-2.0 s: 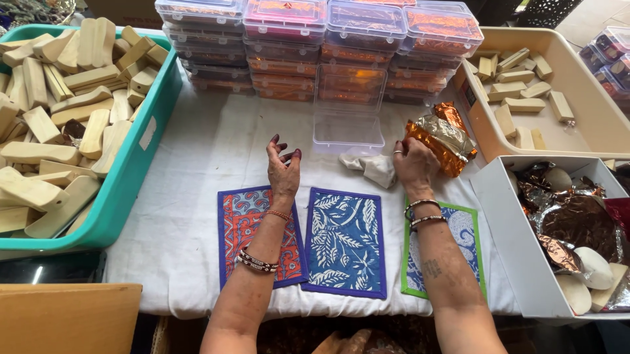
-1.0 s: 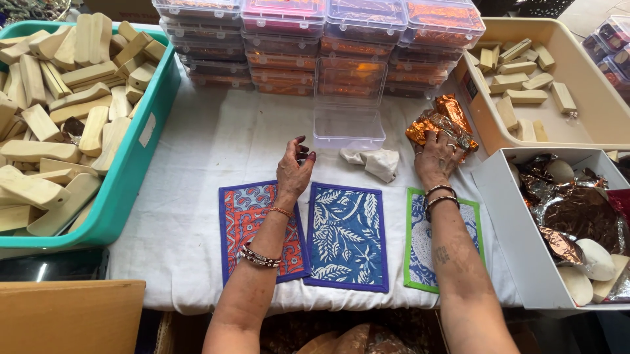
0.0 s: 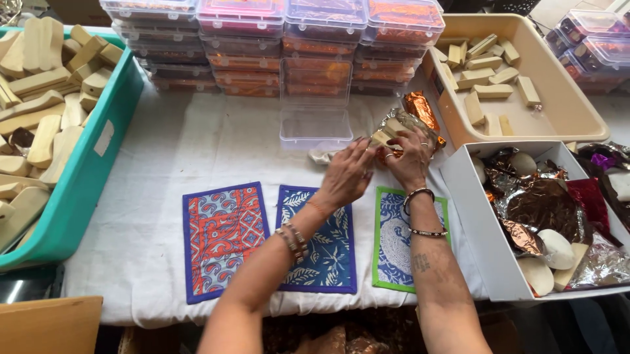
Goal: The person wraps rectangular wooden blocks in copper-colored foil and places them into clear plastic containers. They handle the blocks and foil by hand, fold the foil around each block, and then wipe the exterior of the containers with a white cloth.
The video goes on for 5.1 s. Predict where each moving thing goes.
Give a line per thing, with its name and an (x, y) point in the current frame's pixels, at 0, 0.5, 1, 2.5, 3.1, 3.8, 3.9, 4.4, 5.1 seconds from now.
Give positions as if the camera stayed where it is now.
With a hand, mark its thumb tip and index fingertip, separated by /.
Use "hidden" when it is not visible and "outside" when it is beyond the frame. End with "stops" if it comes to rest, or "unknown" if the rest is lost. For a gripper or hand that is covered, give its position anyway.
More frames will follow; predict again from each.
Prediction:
pale wooden block: (383, 140) (385, 143) (393, 147) (393, 166) (391, 164) (393, 161) (392, 161) (392, 162) (391, 166)
pale wooden block: (398, 128) (398, 128) (398, 128) (406, 137) (404, 147) (404, 134) (400, 138) (395, 144) (394, 153)
left hand: (370, 171)/(375, 144) (389, 182)/(379, 176) (383, 178)/(377, 175) (375, 171)/(384, 154) (374, 166)/(376, 132) (368, 165)/(378, 133) (368, 165)/(377, 132) (365, 165)/(375, 130) (371, 157)/(372, 132)
right hand: (386, 148)/(392, 143) (400, 140)/(403, 139) (395, 154)/(404, 144) (409, 149)/(417, 139) (425, 148)/(416, 147) (427, 137)/(424, 139) (421, 139)/(419, 140) (419, 142)/(414, 141) (413, 161)/(408, 140)

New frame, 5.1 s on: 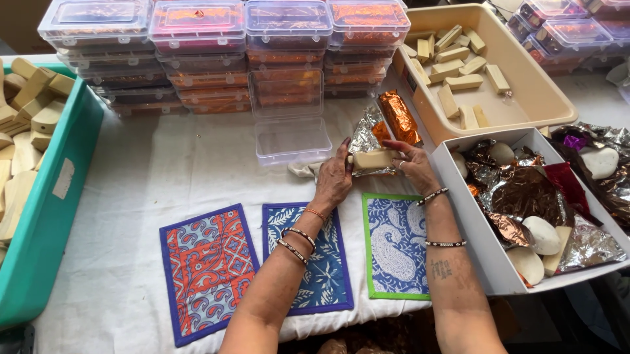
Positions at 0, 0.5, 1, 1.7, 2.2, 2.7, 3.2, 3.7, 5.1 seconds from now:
copper foil sheet with silver backing: (369, 140) (367, 140) (366, 142) (373, 144) (375, 142) (380, 143) (370, 146) (371, 153) (368, 156)
pale wooden block: (373, 159) (366, 163) (380, 153) (369, 164) (373, 167) (375, 168) (378, 172) hidden hidden
left hand: (351, 163)/(349, 138) (361, 173)/(359, 153) (359, 185)/(361, 165) (352, 167)/(350, 148) (359, 179)/(360, 151) (360, 190)/(363, 178) (361, 180)/(361, 170) (363, 169)/(359, 165) (363, 180)/(367, 165)
right hand: (393, 161)/(386, 141) (374, 179)/(371, 150) (376, 168)/(392, 150) (372, 185)/(374, 157) (372, 185)/(373, 160) (373, 183)/(373, 156) (375, 189)/(372, 164) (380, 176)/(375, 167) (382, 162)/(382, 159)

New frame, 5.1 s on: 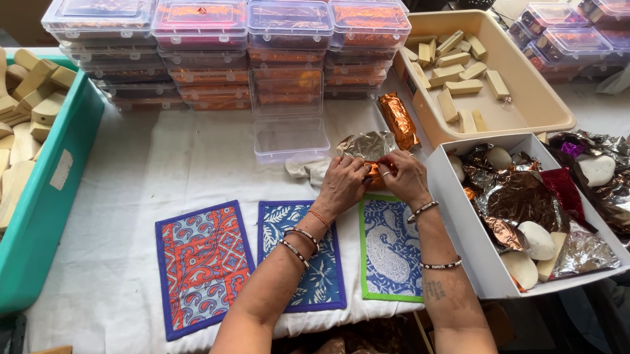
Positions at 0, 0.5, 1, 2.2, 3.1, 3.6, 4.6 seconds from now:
copper foil sheet with silver backing: (368, 157) (369, 163) (370, 165) (373, 174) (369, 177) (369, 175) (382, 158)
left hand: (363, 182)/(367, 167) (366, 190)/(365, 161) (357, 186)/(361, 161) (364, 180)/(365, 163) (357, 171)/(359, 163) (355, 185)/(360, 164) (356, 160)/(340, 134)
right hand: (382, 165)/(382, 162) (381, 159)/(382, 160) (376, 179)/(379, 161) (381, 162)/(382, 166) (377, 168)/(376, 165) (377, 163)/(381, 164) (394, 154)/(388, 149)

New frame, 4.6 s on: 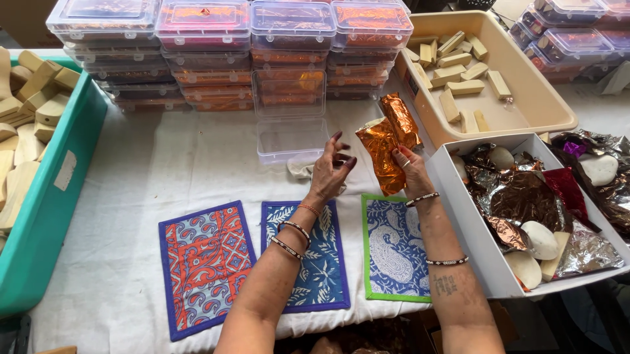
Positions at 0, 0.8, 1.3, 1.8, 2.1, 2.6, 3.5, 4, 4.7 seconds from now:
copper foil sheet with silver backing: (382, 156) (361, 166) (348, 159) (342, 154) (384, 134) (395, 131) (361, 142) (377, 136) (303, 159)
crumpled white cloth: (302, 171) (302, 171) (302, 171) (302, 171) (302, 171) (346, 160) (360, 168) stops
clear plastic container with open lid: (292, 126) (292, 126) (292, 126) (292, 126) (292, 126) (292, 126) (309, 140) stops
left hand: (356, 158)/(340, 132) (356, 161)/(358, 152) (347, 153)/(347, 145) (341, 148)/(337, 140) (354, 153)/(339, 143) (361, 173)/(355, 165) (332, 168)/(327, 158) (295, 163)/(288, 158) (283, 169)/(267, 142)
right hand: (394, 152)/(387, 147) (375, 158)/(359, 160) (365, 160)/(363, 149) (350, 177)/(356, 145) (376, 153)/(391, 132) (391, 147)/(405, 134) (364, 159)/(378, 133) (376, 154)/(391, 131) (317, 174)/(308, 149)

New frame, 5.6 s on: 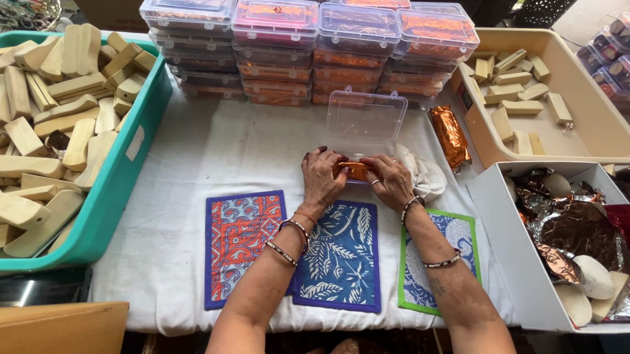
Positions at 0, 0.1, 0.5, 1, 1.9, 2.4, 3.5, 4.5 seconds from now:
crumpled white cloth: (422, 175) (422, 175) (422, 175) (422, 175) (422, 175) (422, 175) (454, 213) (477, 209)
right hand: (369, 174)/(363, 161) (370, 173)/(364, 162) (369, 171)/(364, 165) (379, 164)/(374, 156) (369, 166)/(369, 164) (390, 153)/(386, 149) (462, 202)/(466, 198) (448, 144)/(463, 132)

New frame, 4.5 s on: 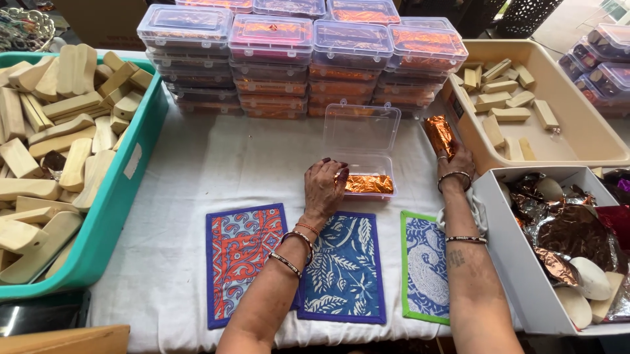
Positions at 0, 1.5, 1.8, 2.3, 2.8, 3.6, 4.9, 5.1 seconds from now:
copper foil-wrapped packet: (441, 138) (385, 191) (384, 190) (374, 184) (382, 177) (385, 181) (405, 161) (402, 163)
clear plastic container with open lid: (359, 159) (359, 159) (359, 159) (359, 159) (359, 159) (359, 159) (366, 159) (375, 162)
left hand: (346, 170)/(344, 164) (377, 196)/(375, 166) (373, 191)/(375, 171) (365, 180)/(362, 171) (373, 189)/(366, 166) (364, 177)/(363, 171) (331, 172)/(323, 152) (333, 171)/(327, 152)
right hand: (443, 151)/(456, 140) (407, 185)/(397, 181) (411, 181)/(397, 176) (385, 209)/(398, 176) (397, 197)/(402, 176) (396, 199)/(402, 174) (422, 172)/(426, 157) (418, 173)/(424, 158)

